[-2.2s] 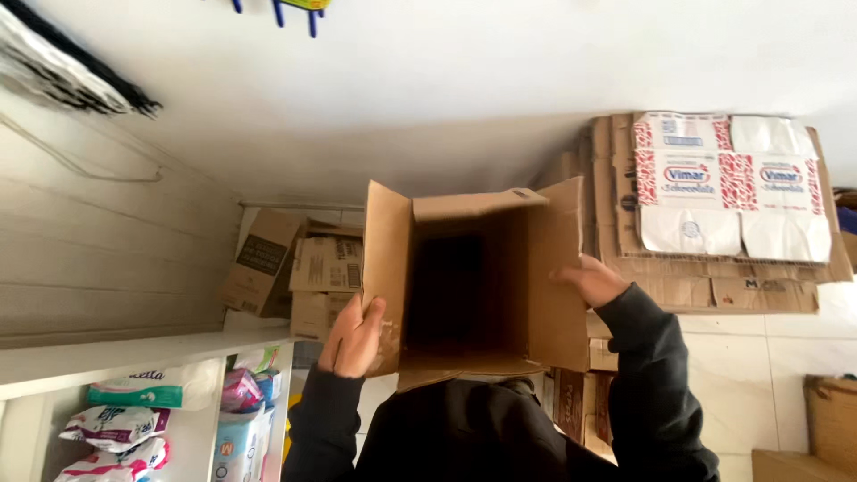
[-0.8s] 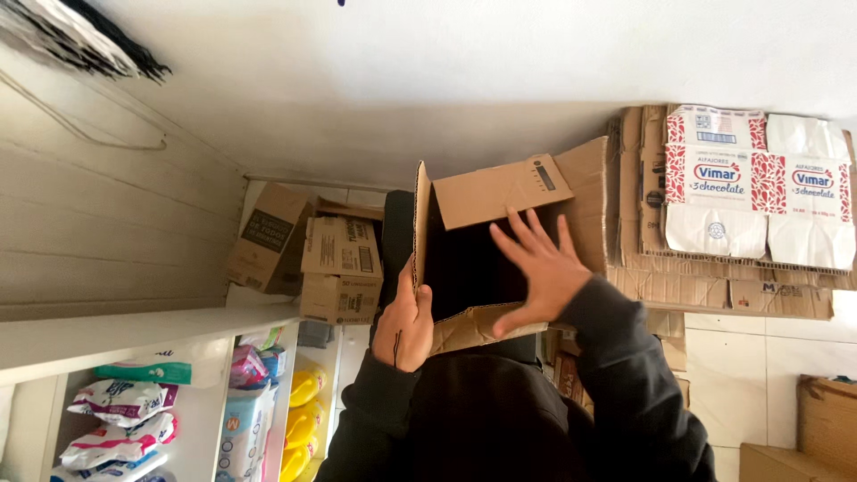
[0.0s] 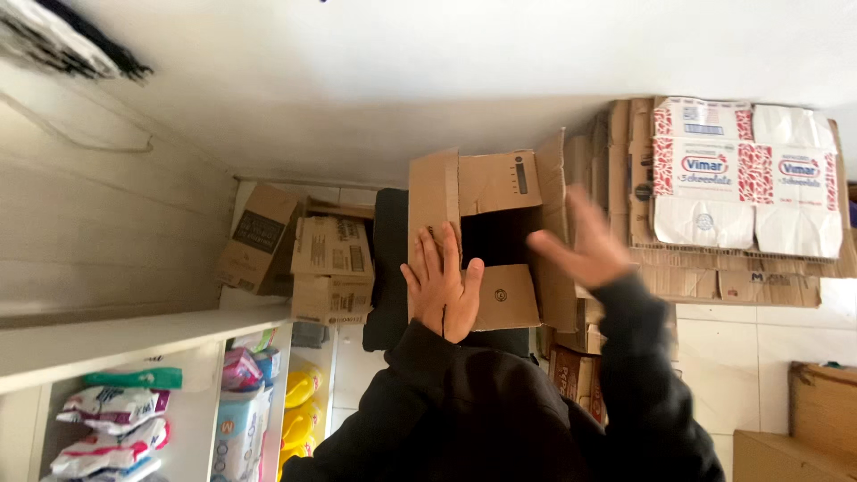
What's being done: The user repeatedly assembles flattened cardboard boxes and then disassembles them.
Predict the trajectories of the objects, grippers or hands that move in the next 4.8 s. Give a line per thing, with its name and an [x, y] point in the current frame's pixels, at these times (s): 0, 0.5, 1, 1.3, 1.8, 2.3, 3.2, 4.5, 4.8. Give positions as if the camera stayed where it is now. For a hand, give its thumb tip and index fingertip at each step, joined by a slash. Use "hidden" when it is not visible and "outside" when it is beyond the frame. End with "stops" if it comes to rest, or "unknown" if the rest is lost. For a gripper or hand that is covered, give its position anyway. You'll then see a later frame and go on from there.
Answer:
brown cardboard box with black logo: [490, 241] [466, 244] [467, 246] [478, 253] [472, 253] [470, 259] [471, 257] [476, 259] [480, 265]
left hand: [477, 261]/[444, 225] [472, 213]/[476, 177] [485, 172]/[465, 170] [487, 181]/[469, 171] [491, 211]/[495, 180] [486, 250]/[482, 240] [450, 236]/[431, 252] [465, 320]/[445, 255] [466, 311]/[420, 251]
right hand: [540, 241]/[571, 192] [497, 250]/[510, 197] [506, 269]/[485, 222] [497, 272]/[490, 227] [479, 280]/[486, 231] [487, 270]/[488, 263] [461, 305]/[468, 303] [473, 319]/[477, 309] [477, 330]/[484, 324]

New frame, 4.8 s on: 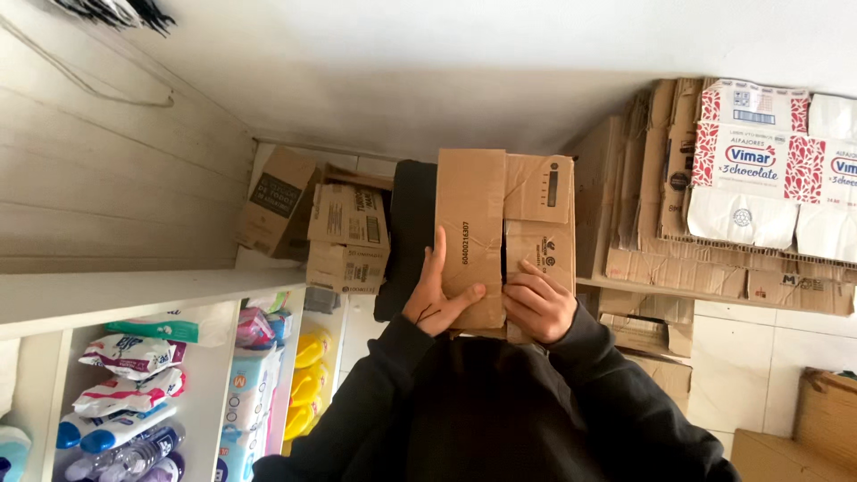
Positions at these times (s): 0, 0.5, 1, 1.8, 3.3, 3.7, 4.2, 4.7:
brown cardboard box with black logo: [505, 244] [510, 245] [493, 255] [484, 255] [524, 197] [485, 224] [489, 233] [495, 233]
left hand: [486, 290]/[443, 225] [491, 311]/[467, 249] [496, 346]/[482, 298] [488, 291]/[470, 266] [400, 230]/[442, 232] [468, 306]/[432, 244] [469, 316]/[446, 257] [470, 308]/[423, 302]
right hand: [496, 310]/[503, 304] [489, 308]/[491, 285] [493, 330]/[487, 318] [493, 325]/[488, 316] [636, 261]/[602, 234] [580, 271]/[550, 266] [531, 206]/[568, 169] [562, 197]/[560, 146]

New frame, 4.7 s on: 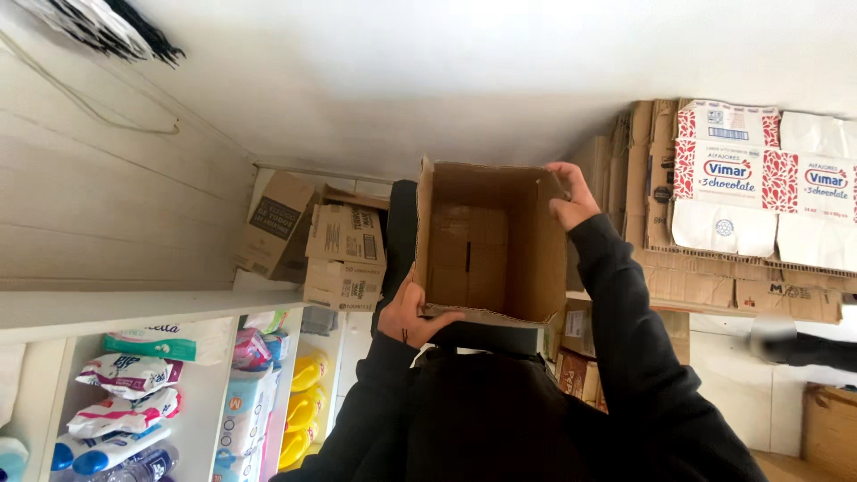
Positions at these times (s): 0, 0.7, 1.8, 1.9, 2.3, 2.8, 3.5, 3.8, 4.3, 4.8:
brown cardboard box with black logo: [490, 244] [497, 252] [503, 267] [500, 270] [502, 274] [506, 273] [497, 273] [494, 272] [491, 273] [497, 267]
left hand: [467, 317]/[421, 312] [432, 286]/[422, 292] [489, 318]/[465, 301] [494, 324]/[470, 298] [509, 263]/[518, 219] [526, 220]/[518, 215] [516, 218]/[508, 223] [503, 242]/[506, 236] [485, 298]/[492, 255] [474, 312]/[471, 260]
right hand: [553, 209]/[549, 161] [566, 188]/[565, 171] [520, 239]/[563, 193] [531, 238]/[558, 191] [527, 246]/[549, 204] [562, 245]/[563, 203] [503, 265]/[527, 222] [483, 275]/[516, 237] [482, 306]/[506, 246] [489, 314]/[480, 292]

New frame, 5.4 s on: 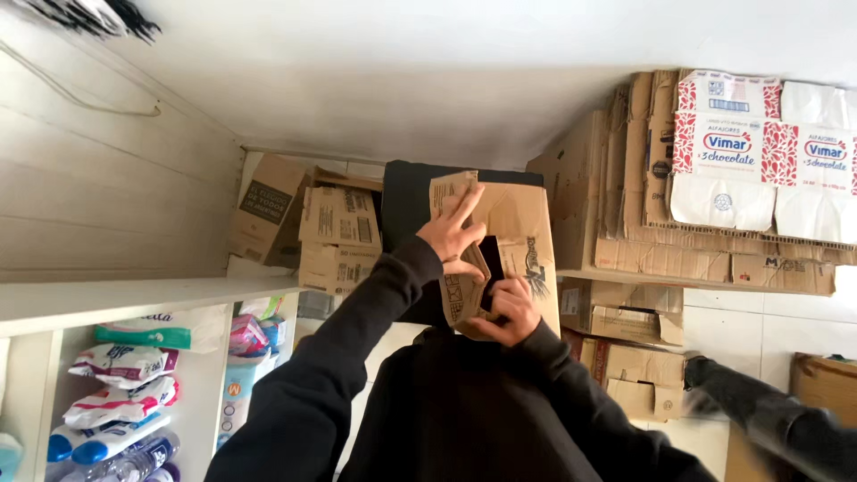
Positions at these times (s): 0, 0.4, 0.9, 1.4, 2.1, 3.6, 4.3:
brown cardboard box with black logo: [495, 257] [496, 264] [500, 269] [506, 275] [510, 262] [662, 428] [722, 477]
left hand: [486, 277]/[474, 239] [477, 263]/[485, 250] [475, 314]/[458, 242] [460, 318]/[467, 256] [472, 276]/[445, 238] [607, 344]/[594, 340] [626, 353]/[609, 374]
right hand: [467, 324]/[494, 318] [474, 319]/[501, 316] [480, 325]/[497, 314] [476, 324]/[491, 318] [529, 299]/[560, 269] outside outside

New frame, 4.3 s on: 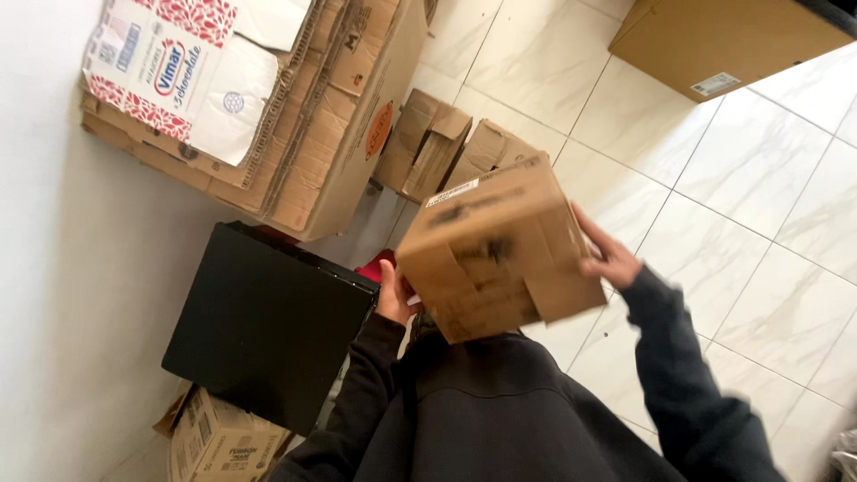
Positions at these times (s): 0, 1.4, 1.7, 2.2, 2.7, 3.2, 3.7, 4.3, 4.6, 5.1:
brown cardboard box with black logo: [498, 249] [428, 120] stops
white and red Vimar box: [198, 60] [198, 60] [198, 60] [198, 60] [198, 60] [212, 15] [230, 69] [243, 215] [244, 320] [183, 376]
left hand: [382, 257]/[421, 256] [407, 172]/[377, 184] [402, 197]/[374, 208] [432, 230]/[404, 218] [344, 171]/[340, 163] [302, 138]/[239, 100] [283, 166]/[281, 174] [276, 335]/[260, 317] [233, 400]/[244, 388] [222, 408]/[225, 397]
right hand: [577, 266]/[572, 207] [457, 89]/[468, 62] [468, 91]/[488, 62] [447, 186]/[456, 159] [347, 181]/[335, 161] [354, 155]/[348, 144] [352, 153]/[354, 142] [357, 181]/[358, 174] [320, 240]/[312, 234] [222, 378]/[173, 299]

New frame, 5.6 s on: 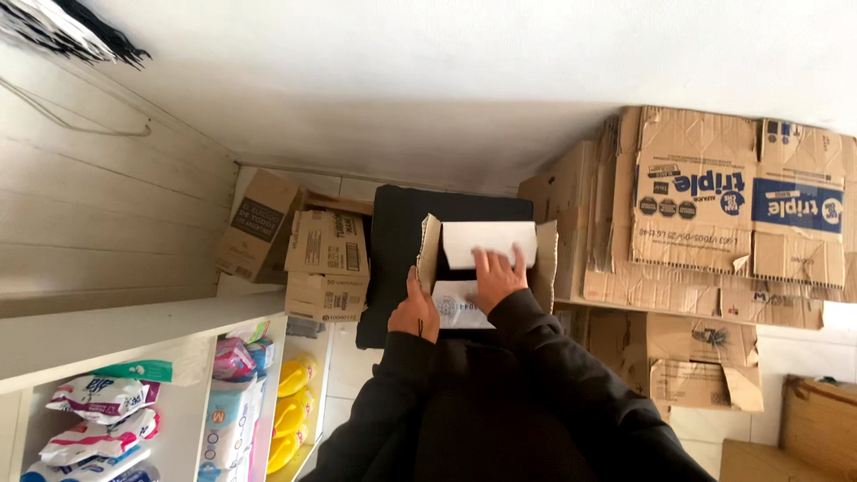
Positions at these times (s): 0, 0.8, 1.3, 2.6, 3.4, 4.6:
white and red Vimar box: [487, 272] [482, 284] [483, 278] [482, 289] [478, 245] [476, 274]
left hand: [423, 296]/[413, 270] [492, 266]/[502, 237] [495, 252]/[489, 230] [477, 271]/[492, 242] [388, 246]/[421, 243] [444, 294]/[420, 287]
right hand: [468, 299]/[477, 246] [497, 290]/[519, 250] [497, 306]/[490, 276] [473, 323]/[472, 304] [577, 268]/[542, 279] [530, 252]/[511, 233]

